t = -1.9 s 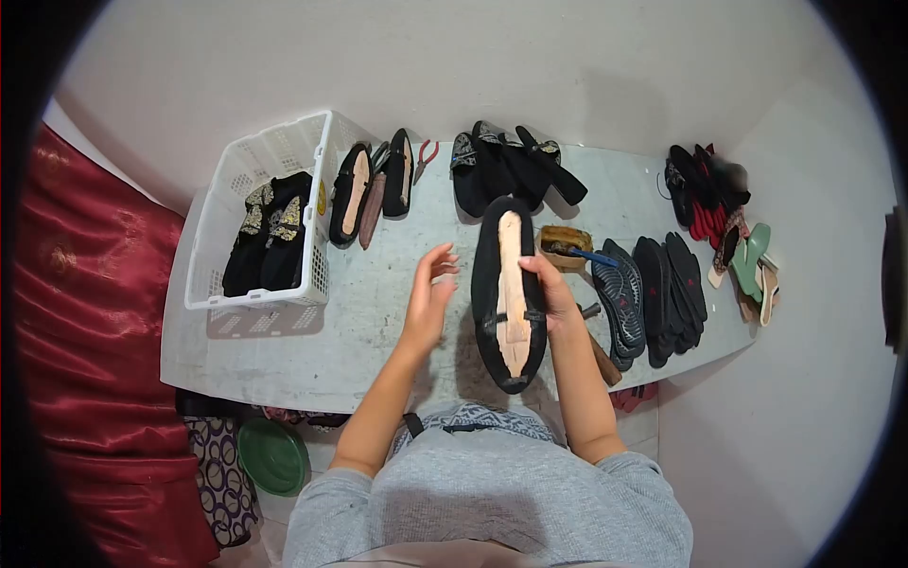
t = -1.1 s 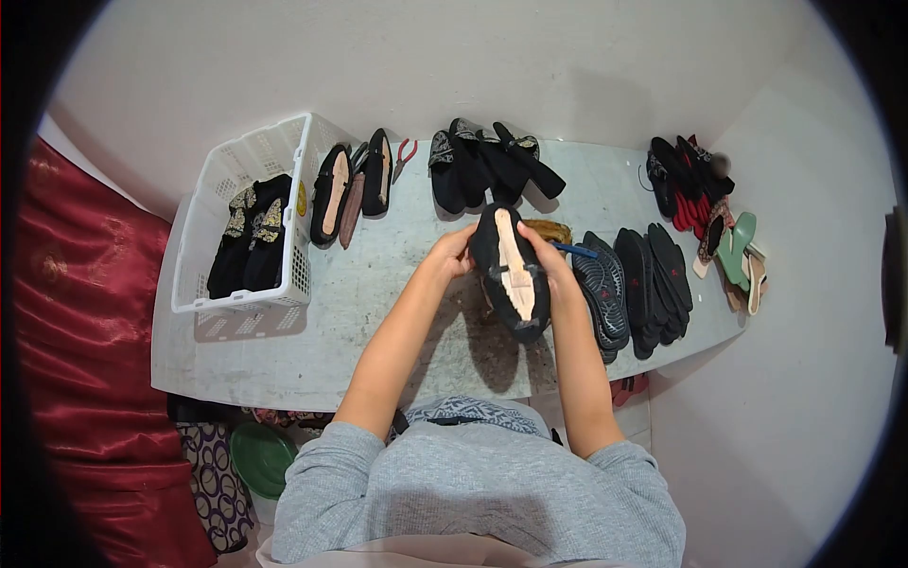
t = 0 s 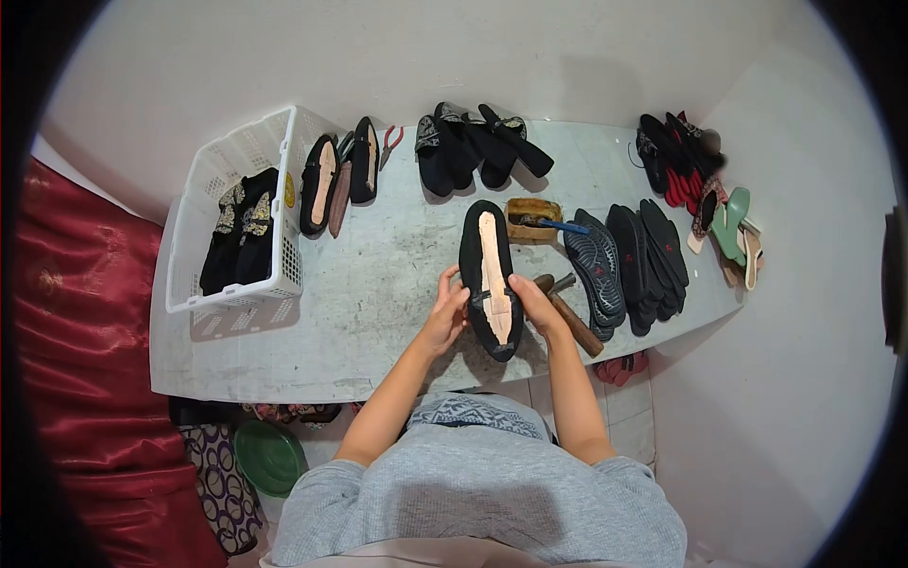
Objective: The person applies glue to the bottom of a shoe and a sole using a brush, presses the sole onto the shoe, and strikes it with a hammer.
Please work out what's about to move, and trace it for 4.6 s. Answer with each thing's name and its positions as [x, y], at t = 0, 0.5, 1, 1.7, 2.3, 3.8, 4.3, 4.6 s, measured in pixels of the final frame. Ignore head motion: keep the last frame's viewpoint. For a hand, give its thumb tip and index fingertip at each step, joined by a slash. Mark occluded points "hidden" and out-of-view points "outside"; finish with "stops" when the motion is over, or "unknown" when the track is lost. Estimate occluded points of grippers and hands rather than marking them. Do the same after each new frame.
black rubber sole: [597, 267] [597, 267] [597, 267] [601, 252] [606, 250] [533, 260] [562, 263] [566, 268]
blue-handled glue brush: [558, 224] [558, 224] [558, 224] [558, 224] [558, 224] [551, 213] [603, 219] [612, 246]
left hand: [466, 288]/[462, 266] [485, 298]/[471, 268] [446, 303]/[445, 287] [595, 295]/[592, 286] [585, 274]/[583, 269] [476, 264]/[543, 245] [508, 255]/[569, 256] [503, 260]/[569, 257]
right hand: [511, 273]/[493, 282] [504, 276]/[491, 285] [534, 309]/[534, 308] [592, 281]/[609, 258] [596, 273]/[607, 263] [555, 215]/[555, 203] [628, 236]/[628, 221] [626, 271]/[636, 254]

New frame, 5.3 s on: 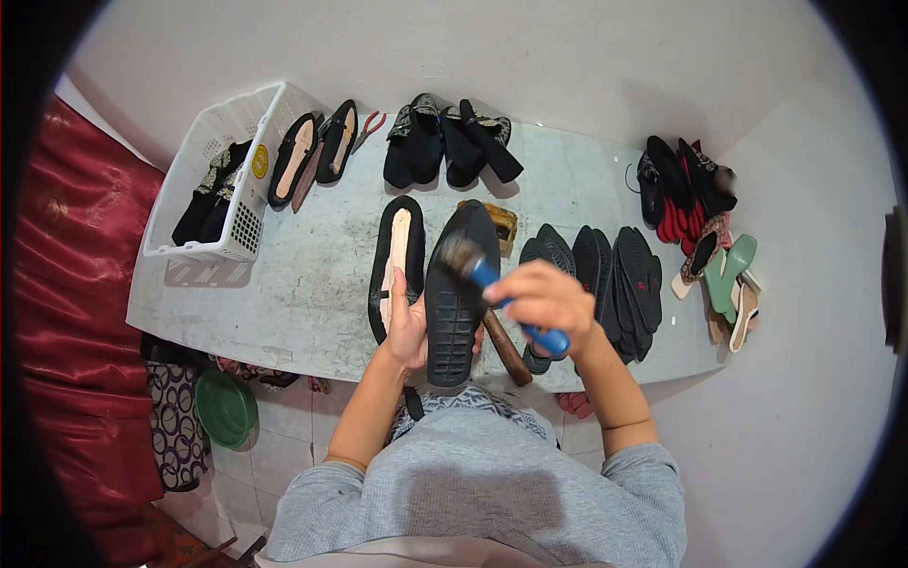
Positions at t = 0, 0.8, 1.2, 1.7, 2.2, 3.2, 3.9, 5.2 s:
black rubber sole: [457, 294] [460, 290] [459, 284] [463, 284] [455, 278] [435, 270] [453, 280] [465, 289]
blue-handled glue brush: [499, 294] [496, 294] [476, 329] [514, 283] [487, 325] [526, 302] [539, 298] [533, 267]
left hand: [387, 270]/[474, 283] [386, 265]/[477, 276] [384, 259]/[476, 260] [384, 258]/[483, 266] [377, 256]/[476, 250] [382, 259]/[463, 254] [399, 261]/[480, 265] [416, 266]/[491, 283]
right hand: [505, 331]/[507, 311] [503, 337]/[500, 315] [495, 362]/[488, 344] [507, 336]/[510, 315] [494, 355]/[490, 341] [521, 333]/[524, 314] [547, 323]/[548, 302] [530, 289]/[538, 271]

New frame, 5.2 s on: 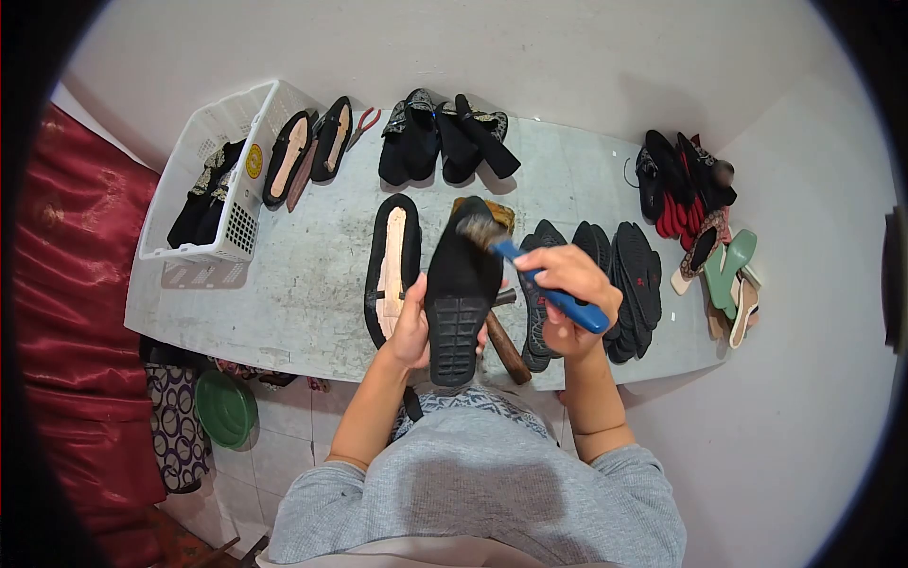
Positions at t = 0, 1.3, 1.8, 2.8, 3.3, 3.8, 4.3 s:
blue-handled glue brush: [531, 270] [532, 241] [552, 237] [540, 272] [543, 289] [557, 275] [551, 280]
right hand: [528, 292]/[535, 275] [533, 266]/[537, 243] [541, 268]/[554, 247] [545, 301]/[554, 277] [547, 307]/[552, 287] [565, 287]/[568, 272] [558, 293]/[561, 279]

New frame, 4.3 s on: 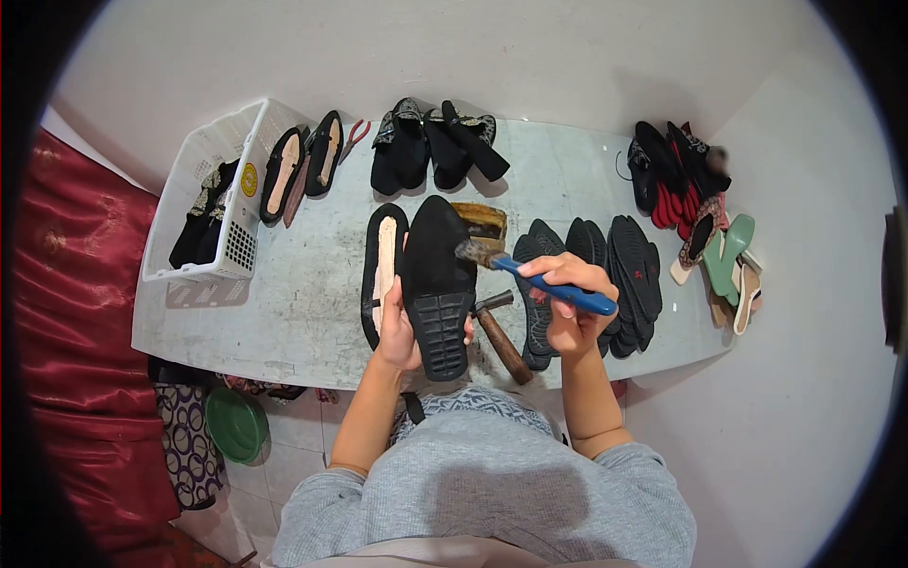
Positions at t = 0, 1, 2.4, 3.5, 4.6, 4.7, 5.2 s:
black rubber sole: [438, 287] [436, 278] [411, 262] [424, 251] [394, 237] [388, 234] [372, 236]
blue-handled glue brush: [533, 277] [522, 269] [488, 300] [466, 293] [462, 317] [467, 336] [462, 338]
left hand: [390, 276]/[463, 288] [384, 266]/[461, 275] [368, 253]/[418, 215] [383, 243]/[429, 208] [347, 230]/[395, 183] [341, 229]/[388, 183] [329, 232]/[370, 185]
right hand: [541, 289]/[543, 275] [524, 295]/[532, 278] [491, 314]/[496, 285] [476, 294]/[476, 284] [471, 321]/[471, 311] [475, 328]/[472, 322] [466, 334]/[464, 333]

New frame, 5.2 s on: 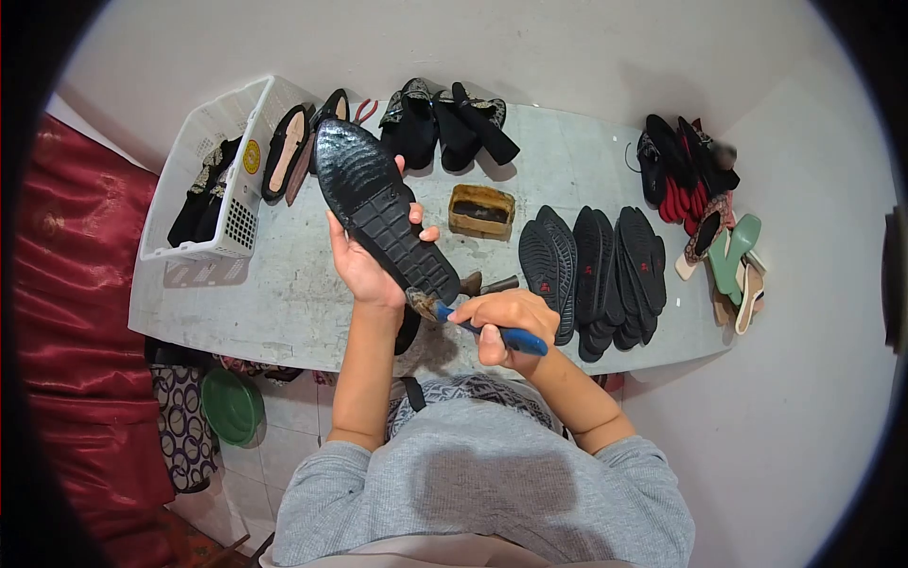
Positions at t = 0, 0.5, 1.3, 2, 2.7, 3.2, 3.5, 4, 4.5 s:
black rubber sole: [380, 213] [365, 216] [400, 215] [386, 210] [394, 213] [394, 215] [399, 218] [414, 220] [427, 220]
blue-handled glue brush: [474, 322] [474, 323] [487, 321] [499, 324] [497, 317] [515, 306] [514, 315] [512, 308] [502, 277]
left hand: [335, 208]/[380, 160] [314, 211]/[358, 163] [356, 214]/[415, 193] [340, 207]/[394, 182] [353, 207]/[407, 193] [353, 208]/[405, 193] [358, 214]/[411, 200] [365, 223]/[432, 199] [382, 224]/[447, 206]
right hand: [478, 318]/[476, 318] [477, 322]/[474, 317] [491, 314]/[487, 311] [502, 330]/[503, 323] [493, 319]/[495, 318] [508, 303]/[505, 299] [517, 318]/[520, 311] [504, 303]/[507, 296] [509, 268]/[507, 262]

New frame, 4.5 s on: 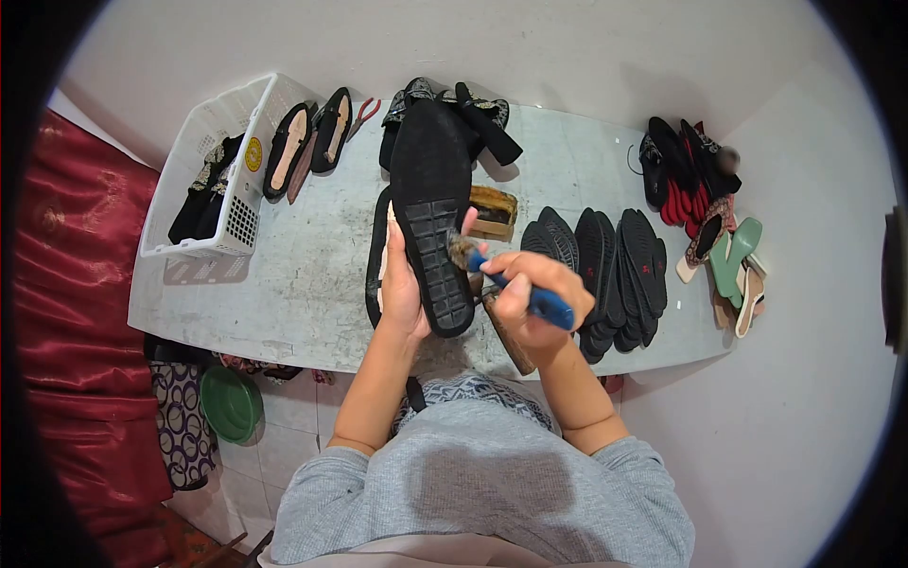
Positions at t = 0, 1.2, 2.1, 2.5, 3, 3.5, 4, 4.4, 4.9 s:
black rubber sole: [431, 220] [439, 234] [408, 221] [408, 221] [402, 218] [422, 229] [413, 223] [399, 220] [397, 224]
blue-handled glue brush: [506, 278] [516, 266] [506, 302] [519, 299] [491, 321] [499, 252] [477, 288] [467, 321] [461, 332]
left hand: [386, 223]/[451, 206] [396, 231]/[455, 214] [370, 216]/[420, 190] [365, 217]/[418, 191] [361, 217]/[414, 191] [376, 228]/[432, 207] [365, 228]/[432, 209] [359, 225]/[416, 207] [360, 227]/[413, 208]
right hand: [514, 269]/[512, 263] [527, 267]/[526, 261] [514, 302]/[513, 299] [531, 297]/[528, 292] [498, 319]/[494, 319] [496, 286]/[496, 257] [474, 331]/[472, 309] [472, 355]/[465, 334] [470, 362]/[461, 345]

